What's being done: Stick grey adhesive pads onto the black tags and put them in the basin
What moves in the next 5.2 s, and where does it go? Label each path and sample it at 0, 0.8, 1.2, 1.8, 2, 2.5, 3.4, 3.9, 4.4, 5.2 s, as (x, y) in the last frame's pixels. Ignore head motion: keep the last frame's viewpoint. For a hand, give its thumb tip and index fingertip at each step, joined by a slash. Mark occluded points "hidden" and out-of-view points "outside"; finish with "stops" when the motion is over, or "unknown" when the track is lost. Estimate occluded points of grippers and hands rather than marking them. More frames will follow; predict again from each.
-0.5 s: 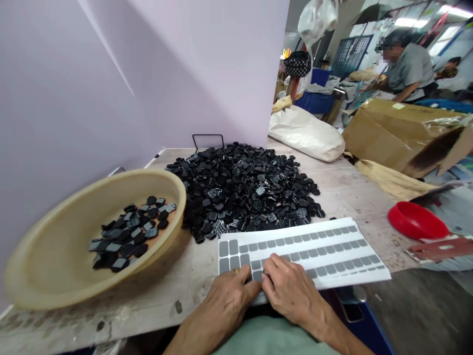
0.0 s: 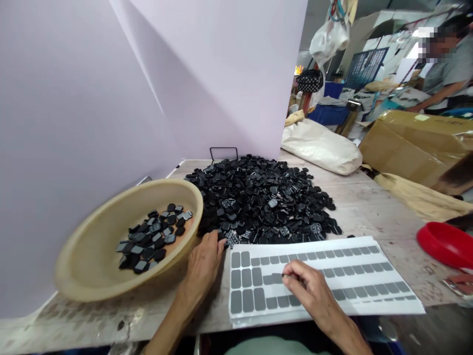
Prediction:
small metal picking tool: hidden hidden (295, 266) (287, 271) (286, 270) (284, 271) (284, 269) hidden hidden hidden
grey adhesive pad: (277, 279) (279, 301) (295, 270) (286, 266) (285, 265) (281, 267) hidden hidden hidden hidden
black plastic tag: hidden (272, 257) (272, 263) (278, 270) (277, 269) (275, 270) (236, 261) hidden hidden hidden
grey adhesive pad: (257, 276) (257, 276) (257, 276) (257, 276) (257, 276) (257, 276) (257, 276) (257, 276) (269, 270) (279, 275)
left hand: (223, 242)/(222, 238) (271, 261)/(273, 259) (280, 272)/(274, 257) (284, 280)/(279, 263) (283, 279)/(279, 262) (282, 281)/(278, 263) (243, 262)/(244, 261) (254, 291)/(257, 302) (210, 253)/(214, 241) (218, 247)/(228, 245)
right hand: (287, 276)/(289, 286) (281, 298)/(269, 262) (301, 270)/(292, 258) (295, 274)/(284, 267) (294, 273)/(283, 269) (292, 273)/(281, 271) (292, 269)/(286, 273) (269, 271)/(265, 273) (276, 265)/(281, 274) (284, 270)/(285, 280)

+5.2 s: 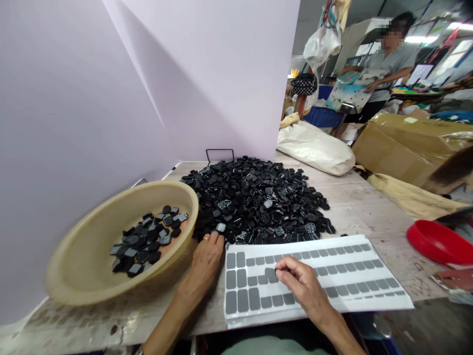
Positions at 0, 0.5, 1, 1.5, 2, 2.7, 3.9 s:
small metal picking tool: hidden (265, 290) (274, 298) (282, 270) (279, 271) hidden hidden
grey adhesive pad: (271, 273) (257, 294) (267, 301) (271, 270) (269, 270) hidden hidden
black plastic tag: hidden (253, 266) (261, 267) (270, 272) (269, 271) (268, 274) hidden
grey adhesive pad: (254, 299) (254, 299) (254, 299) (254, 299) (254, 299) (254, 299) (255, 286)
left hand: (213, 249)/(223, 246) (253, 252)/(252, 252) (271, 279)/(266, 260) (277, 285)/(273, 264) (279, 283)/(274, 264) (264, 264)/(264, 266) (239, 314)/(247, 321)
right hand: (278, 269)/(279, 279) (270, 290)/(258, 264) (279, 295)/(265, 272) (286, 273)/(276, 265) (285, 275)/(273, 267) (281, 275)/(271, 276) (266, 283)/(269, 292)

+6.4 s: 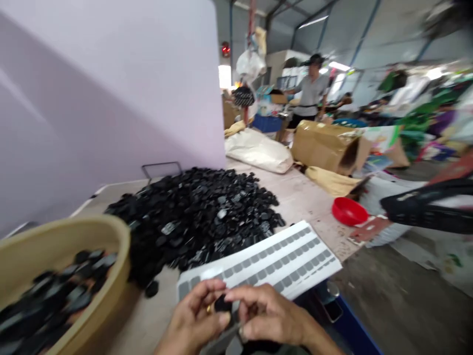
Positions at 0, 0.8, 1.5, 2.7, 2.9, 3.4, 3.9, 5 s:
small metal picking tool: hidden (243, 292) (237, 297) (241, 280) (241, 278) hidden hidden hidden
grey adhesive pad: (234, 346) (234, 298) (226, 301) hidden hidden hidden hidden hidden
black plastic tag: (222, 305) (222, 304) (227, 303) (224, 304) (174, 299) hidden hidden hidden
grey adhesive pad: (195, 290) (195, 290) (195, 290) (195, 290) (195, 290) (195, 290) (195, 290) (207, 335)
left hand: (230, 315)/(222, 287) (235, 314)/(228, 293) (236, 316)/(229, 294) (225, 298)/(227, 299) (180, 297)/(186, 290) (186, 329)/(203, 303) (186, 333)/(204, 314) (200, 313)/(198, 300)
right hand: (245, 348)/(224, 307) (249, 293)/(239, 284) (244, 296)/(231, 294) (237, 301)/(226, 303) (248, 281)/(238, 282) (213, 278)/(210, 282) (203, 280)/(202, 285) (219, 327)/(199, 303)

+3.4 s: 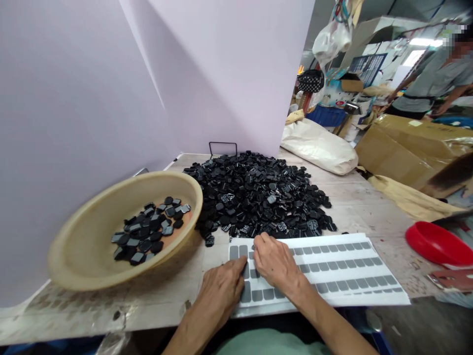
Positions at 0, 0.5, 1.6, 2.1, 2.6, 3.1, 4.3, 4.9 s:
grey adhesive pad: (243, 251) (243, 251) (258, 287) (273, 279) (267, 267) (268, 267) hidden hidden
black plastic tag: hidden hidden (253, 263) (264, 267) (268, 269) stops
left hand: (237, 275)/(249, 263) (237, 278)/(250, 271) (256, 269)/(252, 258) (271, 282)/(267, 262) (274, 281)/(270, 262) (273, 280)/(269, 261) (273, 260)/(270, 267) (271, 266)/(268, 269)
right hand: (260, 247)/(256, 249) (252, 245)/(250, 249) (272, 287)/(255, 261) (284, 280)/(272, 267) (282, 270)/(273, 267) (283, 270)/(272, 268) (277, 270)/(275, 277) (278, 272)/(270, 277)

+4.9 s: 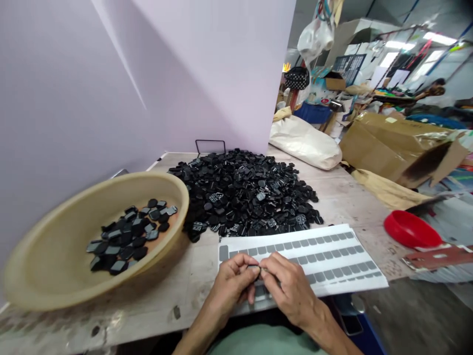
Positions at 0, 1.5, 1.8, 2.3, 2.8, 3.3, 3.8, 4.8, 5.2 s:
small metal picking tool: hidden hidden (247, 261) (261, 265) (263, 265) (266, 265) (269, 265) (267, 267) (265, 257)
grey adhesive pad: hidden (233, 269) (241, 264) (254, 268) (263, 287) (260, 294) (260, 264) (259, 266) hidden
black plastic tag: hidden hidden hidden hidden (258, 273) (253, 268) (258, 268) (259, 268) (213, 253)
left hand: (260, 265)/(257, 268) (237, 306)/(239, 272) (212, 267)/(214, 247) (208, 233)/(213, 230) (266, 284)/(255, 273) (267, 278)/(258, 261) (269, 278)/(259, 261) (268, 271)/(262, 262) (222, 254)/(225, 253)
right hand: (267, 270)/(259, 276) (244, 264)/(242, 268) (250, 261)/(254, 271) (261, 265)/(257, 265) (268, 281)/(256, 262) (268, 289)/(255, 269) (275, 267)/(265, 262) (274, 270)/(262, 269) (272, 261)/(263, 261)

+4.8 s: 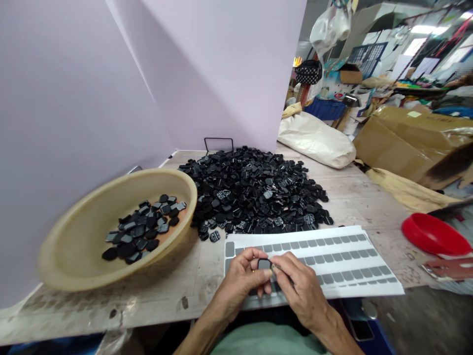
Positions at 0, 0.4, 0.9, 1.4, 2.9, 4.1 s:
small metal picking tool: (273, 265) (271, 255) hidden hidden (271, 258) (266, 267)
black plastic tag: (265, 265) (219, 248) hidden hidden hidden hidden
grey adhesive pad: (240, 288) (240, 288) (240, 288) (240, 286) (264, 259) (256, 265)
black plastic tag: hidden hidden hidden hidden (229, 247) (256, 267)
left hand: (273, 269)/(267, 259) (228, 249)/(231, 248) (232, 312)/(239, 327) (226, 317)/(236, 328) (234, 251)/(232, 239) (263, 279)/(260, 260)
right hand: (279, 269)/(268, 266) (277, 259)/(269, 259) (259, 279)/(255, 285) (250, 279)/(251, 286) (279, 262)/(271, 260) (274, 268)/(261, 264)

